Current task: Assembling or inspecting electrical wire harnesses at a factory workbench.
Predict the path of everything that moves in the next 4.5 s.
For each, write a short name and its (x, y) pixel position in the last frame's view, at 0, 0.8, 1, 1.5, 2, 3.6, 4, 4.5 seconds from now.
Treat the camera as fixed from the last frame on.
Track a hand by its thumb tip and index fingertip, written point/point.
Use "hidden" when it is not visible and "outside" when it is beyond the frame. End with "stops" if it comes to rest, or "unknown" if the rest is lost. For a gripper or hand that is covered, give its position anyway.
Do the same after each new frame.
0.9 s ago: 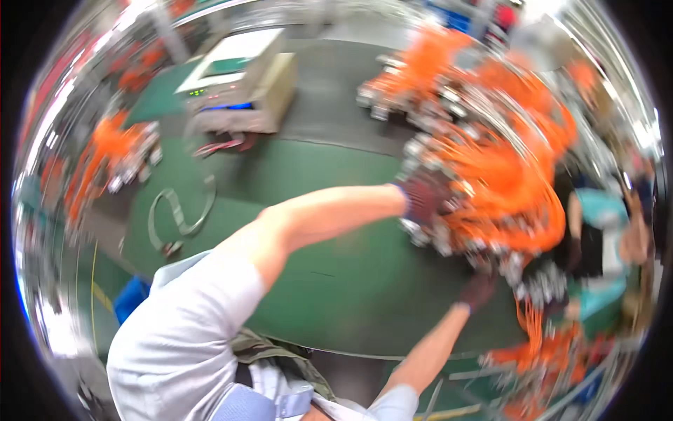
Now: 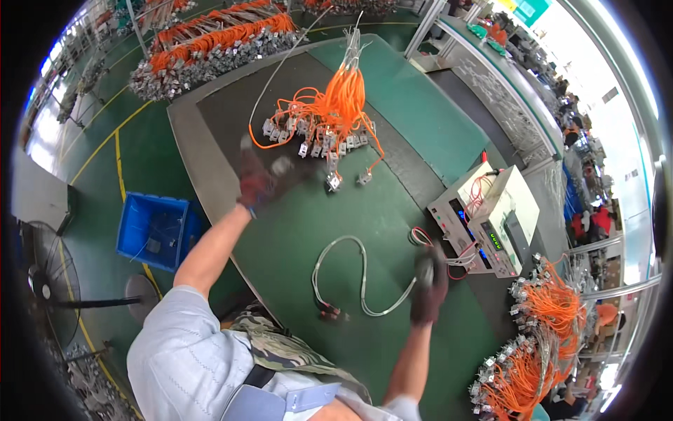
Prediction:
bundle of orange wire harnesses with metal connectors: (343, 100) (356, 110) (373, 136) (413, 366) (395, 418) (381, 384) (378, 393) (381, 354)
left hand: (285, 169)/(259, 148) (369, 131)/(370, 131) (381, 171)/(384, 162) (393, 382)/(403, 360) (498, 326)/(490, 316) (474, 290)/(476, 290) (499, 306)/(516, 279) (493, 298)/(513, 281)
right hand: (428, 263)/(436, 246) (332, 152)/(350, 127) (403, 177)/(399, 157) (426, 328)/(424, 314) (418, 384)/(407, 366) (407, 367)/(403, 360) (400, 366)/(397, 358) (405, 354)/(409, 342)

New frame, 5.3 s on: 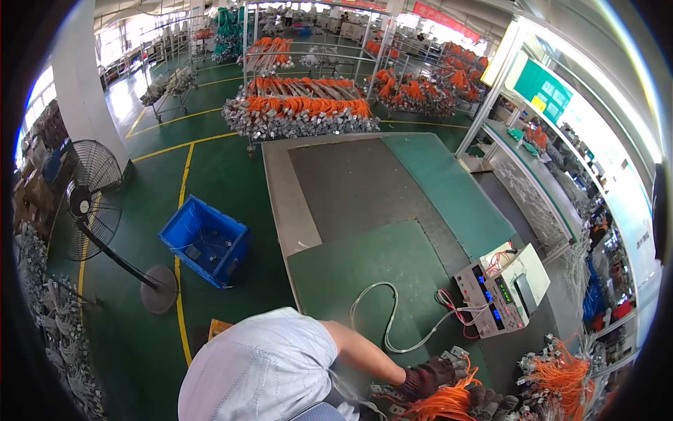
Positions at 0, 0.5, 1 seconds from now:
bundle of orange wire harnesses with metal connectors: (447, 402) (473, 410) (473, 406)
left hand: (442, 386)/(463, 372) (450, 352)/(459, 343) (401, 384)/(417, 383)
right hand: (471, 411)/(477, 410) outside outside

